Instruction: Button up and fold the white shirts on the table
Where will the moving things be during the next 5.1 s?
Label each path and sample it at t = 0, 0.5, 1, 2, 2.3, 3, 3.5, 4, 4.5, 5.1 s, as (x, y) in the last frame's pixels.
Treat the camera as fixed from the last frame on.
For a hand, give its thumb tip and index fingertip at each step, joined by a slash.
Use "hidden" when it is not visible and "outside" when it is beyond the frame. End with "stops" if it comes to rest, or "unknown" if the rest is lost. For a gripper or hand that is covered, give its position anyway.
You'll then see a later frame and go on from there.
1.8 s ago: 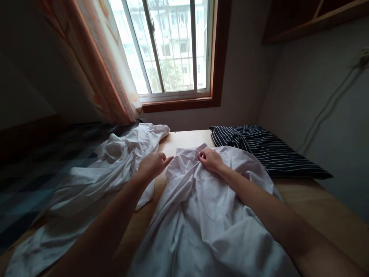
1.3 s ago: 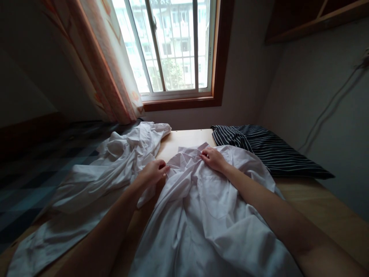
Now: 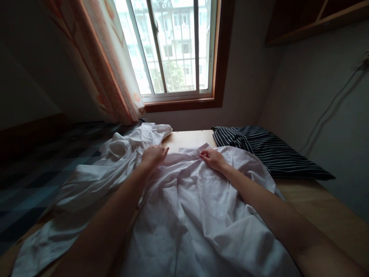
left hand: (168, 149)/(163, 155) (178, 155)/(175, 158) (174, 148)/(170, 150) (172, 172)/(176, 169) (180, 181)/(183, 185) (178, 160)/(180, 156) (181, 167)/(179, 160) (174, 163)/(172, 163) (166, 159)/(167, 159) (167, 169)/(171, 170)
right hand: (199, 155)/(200, 157) (201, 155)/(199, 156) (203, 156)/(200, 156) (199, 159)/(196, 156) (199, 159)/(196, 155) (198, 156)/(199, 158) (194, 159)/(197, 159) (198, 153)/(201, 156) (196, 156)/(199, 159) (190, 169)/(187, 164)

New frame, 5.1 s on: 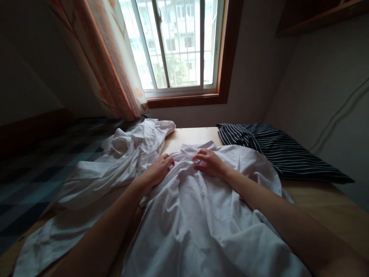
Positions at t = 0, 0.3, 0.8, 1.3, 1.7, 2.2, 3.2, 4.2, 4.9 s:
left hand: (170, 167)/(174, 167) (173, 169)/(175, 170) (175, 171)/(174, 169) (172, 168)/(170, 170) (162, 170)/(161, 171) (190, 155)/(194, 150) (194, 157)/(190, 150) (203, 165)/(205, 160) (193, 158)/(197, 157)
right hand: (194, 167)/(191, 162) (193, 166)/(190, 169) (201, 170)/(197, 169) (201, 171)/(197, 170) (198, 169)/(195, 169) (209, 155)/(205, 156) (205, 150)/(207, 153) (201, 151)/(208, 154) (216, 139)/(215, 140)

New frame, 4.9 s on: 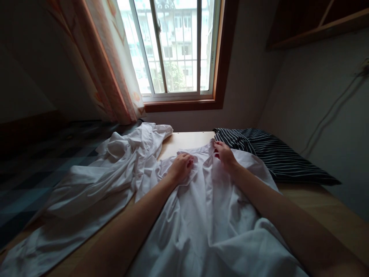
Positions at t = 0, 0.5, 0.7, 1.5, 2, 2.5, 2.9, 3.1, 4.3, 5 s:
white button-up shirt: (210, 212) (211, 214) (212, 214) (214, 213) (220, 222) (219, 222) (219, 219) (219, 219) (216, 220) (216, 221)
left hand: (191, 162)/(195, 161) (191, 161)/(192, 159) (193, 163)/(196, 162) (198, 160)/(196, 160) (201, 168)/(200, 168) (202, 166)/(200, 168) (202, 167)/(200, 169) (202, 166)/(200, 169) (197, 163)/(197, 164) (197, 165)/(199, 165)
right hand: (214, 143)/(212, 144) (200, 158)/(199, 159) (201, 157)/(199, 157) (203, 156)/(202, 156) (208, 165)/(207, 163) (206, 166)/(205, 164) (206, 161)/(204, 161) (207, 158)/(205, 159) (203, 163)/(199, 163) (202, 161)/(200, 163)

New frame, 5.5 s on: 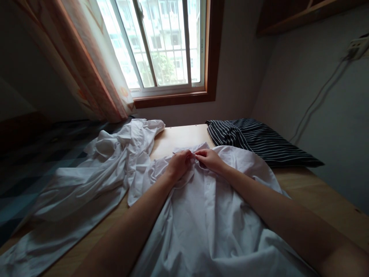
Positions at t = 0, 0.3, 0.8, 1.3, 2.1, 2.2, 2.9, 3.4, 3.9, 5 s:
left hand: (188, 158)/(192, 160) (192, 155)/(192, 157) (192, 153)/(191, 160) (191, 154)/(190, 160) (192, 154)/(190, 159) (192, 154)/(190, 159) (188, 155)/(188, 158) (192, 156)/(190, 159) (190, 156)/(189, 154) (184, 152)/(184, 154)

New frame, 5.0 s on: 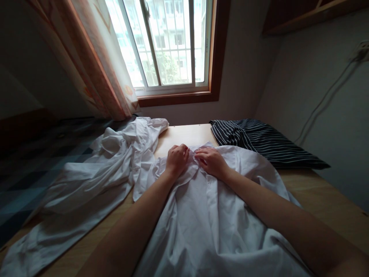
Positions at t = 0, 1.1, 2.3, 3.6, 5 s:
left hand: (188, 150)/(188, 152) (185, 150)/(184, 145) (184, 146)/(178, 155) (180, 157)/(175, 159) (183, 160)/(189, 155)
right hand: (197, 159)/(193, 159) (209, 150)/(203, 145) (212, 147)/(213, 144) (214, 148)/(215, 148) (208, 161)/(203, 157)

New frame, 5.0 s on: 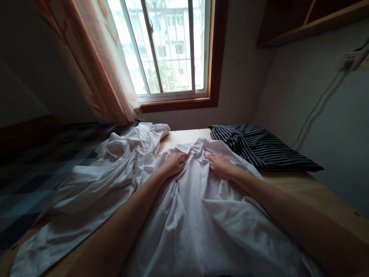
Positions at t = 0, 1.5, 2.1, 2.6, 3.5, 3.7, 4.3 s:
left hand: (184, 163)/(189, 159) (189, 162)/(191, 164) (191, 163)/(190, 163) (191, 162)/(189, 163) (194, 160)/(194, 163) stops
right hand: (208, 164)/(203, 160) (203, 163)/(201, 163) (198, 154)/(196, 155) (195, 162)/(193, 162) (198, 158)/(195, 158) stops

